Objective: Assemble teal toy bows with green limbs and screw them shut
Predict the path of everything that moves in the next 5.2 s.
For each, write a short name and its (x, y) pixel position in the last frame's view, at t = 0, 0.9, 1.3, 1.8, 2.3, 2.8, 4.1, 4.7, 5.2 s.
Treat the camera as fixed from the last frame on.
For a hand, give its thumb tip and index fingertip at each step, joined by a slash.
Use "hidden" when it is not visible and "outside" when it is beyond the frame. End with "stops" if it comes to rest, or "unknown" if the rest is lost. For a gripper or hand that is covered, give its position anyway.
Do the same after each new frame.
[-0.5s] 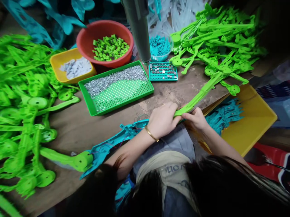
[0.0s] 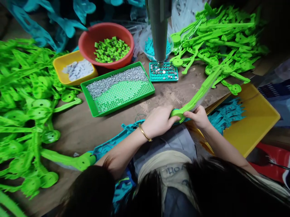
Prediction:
green bow limb with clear blade: (199, 95) (193, 102) (193, 103) (185, 106) (179, 108) stops
teal toy bow body: (129, 130) (129, 130) (129, 130) (138, 127) (132, 134) (125, 139) (123, 139) (127, 133) (135, 133)
left hand: (179, 118)/(173, 116) (177, 120)/(172, 118) (177, 121)/(172, 119) (142, 114)/(142, 111) (150, 128)/(150, 125) (133, 142)/(131, 135) (132, 124)/(137, 123) (165, 125)/(159, 113) (147, 124)/(151, 118)
right hand: (183, 114)/(183, 109) (199, 92)/(196, 90) (210, 76)/(202, 83) (194, 86)/(193, 85) (157, 134)/(158, 132) (152, 125)/(150, 125) (138, 146)/(129, 145) (144, 148)/(137, 147) (143, 147)/(137, 146)

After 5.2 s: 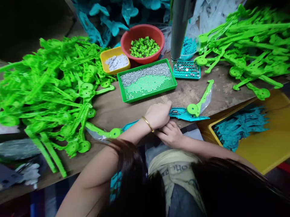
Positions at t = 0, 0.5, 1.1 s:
left hand: (166, 113)/(170, 109) (162, 113)/(164, 111) (161, 114)/(162, 109)
right hand: (159, 135)/(154, 133) (163, 128)/(158, 127) (165, 107)/(162, 104)

